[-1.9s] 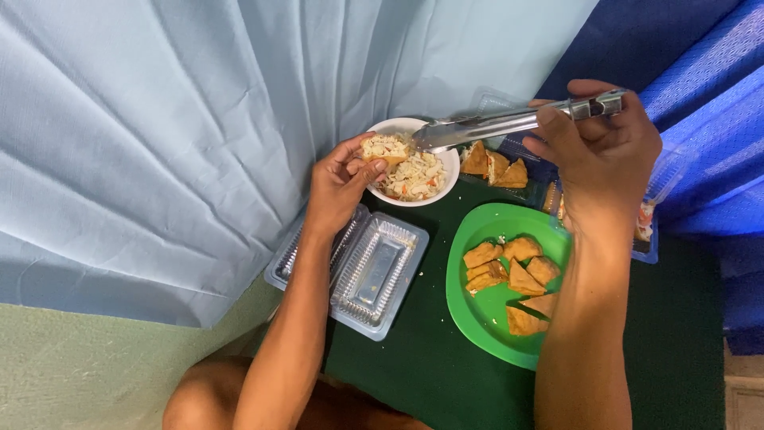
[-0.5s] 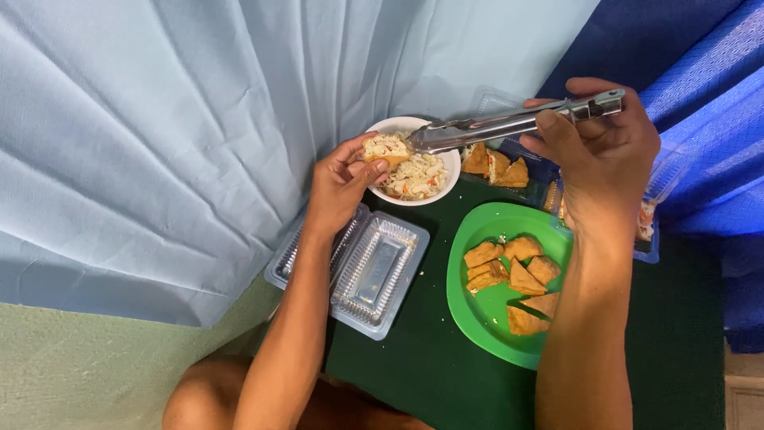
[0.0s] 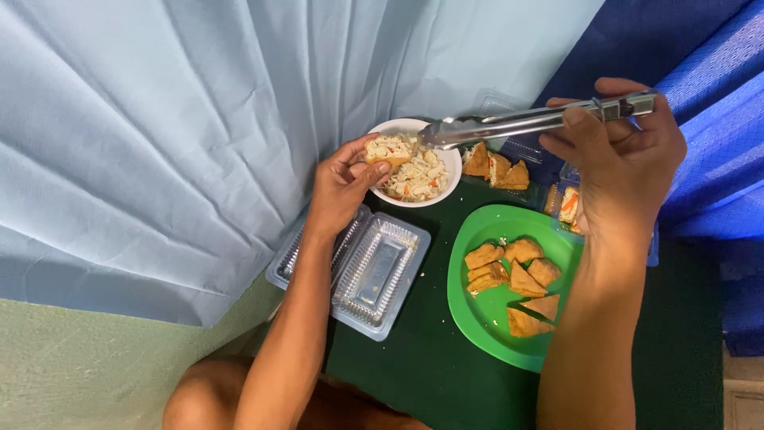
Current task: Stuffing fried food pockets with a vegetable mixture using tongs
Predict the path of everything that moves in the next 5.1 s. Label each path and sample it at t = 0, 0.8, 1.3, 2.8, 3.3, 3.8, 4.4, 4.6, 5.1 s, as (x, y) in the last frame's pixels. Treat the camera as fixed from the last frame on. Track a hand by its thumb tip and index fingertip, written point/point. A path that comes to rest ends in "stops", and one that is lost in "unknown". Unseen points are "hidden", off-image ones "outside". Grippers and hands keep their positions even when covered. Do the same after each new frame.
metal tongs: (535, 121) (505, 118) (473, 134) (475, 129) (440, 125) (467, 140) (506, 114) (498, 130) (498, 147)
stuffed fried pocket: (388, 152) (390, 155) (391, 157) (377, 138) stops
left hand: (385, 170)/(377, 137) (385, 172)/(381, 141) (393, 172)/(382, 137) (380, 151)/(364, 128) stops
right hand: (573, 111)/(605, 83) (546, 106)/(569, 86) (515, 116)/(528, 113) (494, 114)/(520, 102) (421, 131)/(437, 111) (458, 140)/(482, 130) (501, 110)/(519, 101) (489, 131)/(507, 117) (494, 148)/(507, 138)

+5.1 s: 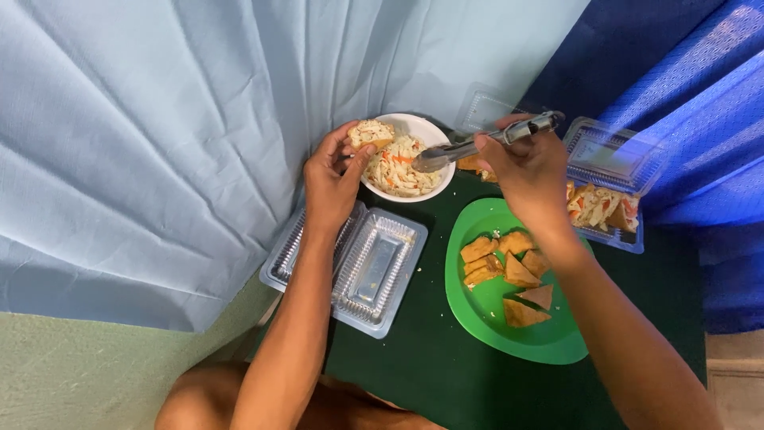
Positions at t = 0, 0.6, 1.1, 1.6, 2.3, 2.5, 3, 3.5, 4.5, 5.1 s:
metal tongs: (487, 142) (504, 109) (495, 106) (462, 136) (462, 143) (463, 147) (455, 153) (484, 147) (526, 142) (511, 139)
stuffed fried pocket: (371, 135) (386, 148) (387, 151) (382, 157) (377, 160) (379, 160) (378, 163) (385, 157) (379, 145) (373, 141)
left hand: (376, 149)/(359, 124) (384, 166)/(374, 130) (381, 168)/(373, 132) (393, 171)/(378, 132) (399, 176)/(384, 140) (393, 175)/(381, 141) (399, 178)/(384, 143) (397, 173)/(382, 140) (392, 160)/(371, 129) (384, 153)/(365, 125)
right hand: (484, 143)/(495, 133) (503, 110)/(521, 83) (514, 95)/(524, 81) (483, 116)/(489, 128) (484, 125)/(493, 130) (486, 130)/(493, 140) (480, 137)/(485, 150) (513, 131)/(517, 145) (549, 130)/(557, 135) (509, 137)/(530, 127)

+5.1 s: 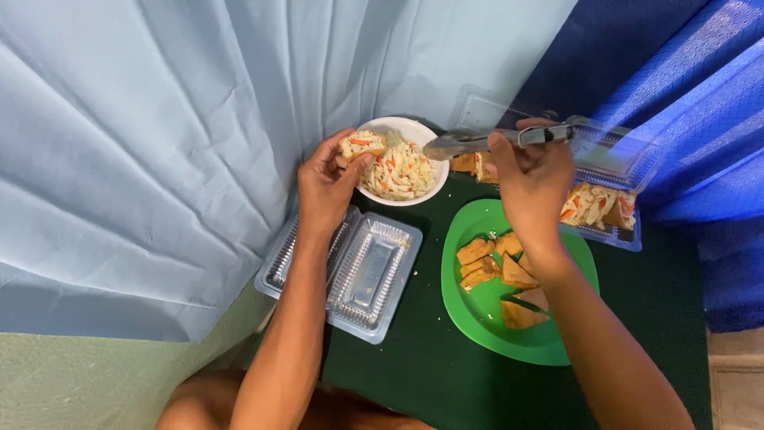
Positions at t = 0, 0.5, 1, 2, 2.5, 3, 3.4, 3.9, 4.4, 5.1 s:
metal tongs: (498, 141) (478, 154) (499, 148) (471, 132) (457, 147) (472, 137) (437, 136) (472, 143) (468, 141) (448, 124)
stuffed fried pocket: (362, 147) (363, 146) (360, 145) (376, 158) (376, 161) (374, 153) (355, 135) stops
left hand: (373, 159)/(353, 131) (373, 160)/(352, 130) (370, 158)/(343, 120) (379, 174)/(357, 122) (377, 176)/(368, 139) (374, 167)/(361, 133) (359, 152)/(338, 122) stops
right hand: (496, 138)/(517, 128) (476, 149)/(497, 144) (499, 144)/(520, 134) (500, 120)/(508, 118) (482, 130)/(488, 136) (505, 125)/(508, 132) (425, 138)/(455, 120) (461, 148)/(482, 129) (456, 145)/(472, 131) (436, 123)/(458, 110)

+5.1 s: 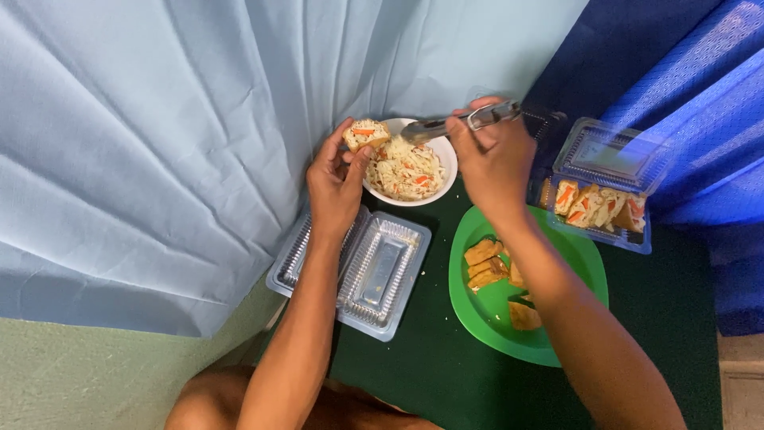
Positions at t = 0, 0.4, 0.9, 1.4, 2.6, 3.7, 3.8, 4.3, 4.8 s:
metal tongs: (460, 123) (473, 137) (492, 127) (472, 141) (475, 115) (504, 111) (495, 115) (494, 123) (485, 121)
stuffed fried pocket: (365, 136) (367, 135) (367, 135) (366, 135) (382, 149) (388, 147) (387, 150) (386, 152) (391, 159)
left hand: (369, 151)/(350, 122) (368, 151)/(349, 122) (369, 151)/(350, 122) (369, 151)/(350, 122) (382, 165)/(361, 126) (388, 165)/(366, 121) (389, 165)/(367, 121) (388, 165)/(367, 122) (391, 170)/(373, 127)
right hand: (447, 122)/(470, 109) (460, 135)/(483, 121) (486, 124)/(505, 113) (460, 146)/(479, 132) (478, 106)/(500, 93) (532, 94)/(543, 92) (523, 101)/(534, 98) (505, 113)/(525, 101) (497, 109)/(516, 94)

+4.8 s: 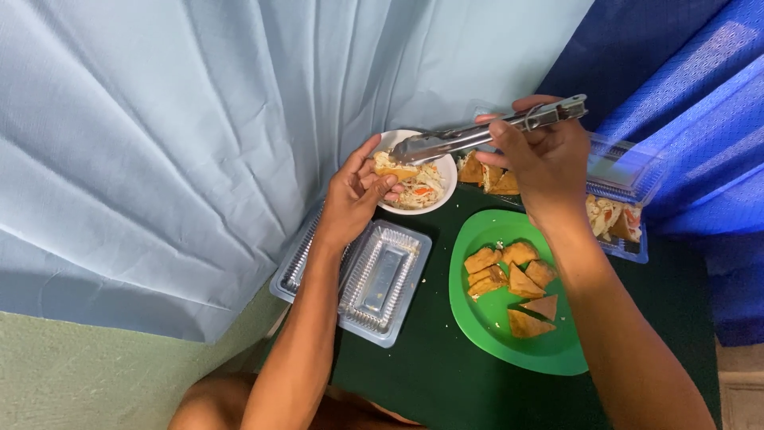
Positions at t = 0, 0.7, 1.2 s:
metal tongs: (487, 131) (465, 150) (473, 147)
right hand: (499, 120)/(517, 106) (490, 134)/(493, 143) (505, 132)/(503, 146)

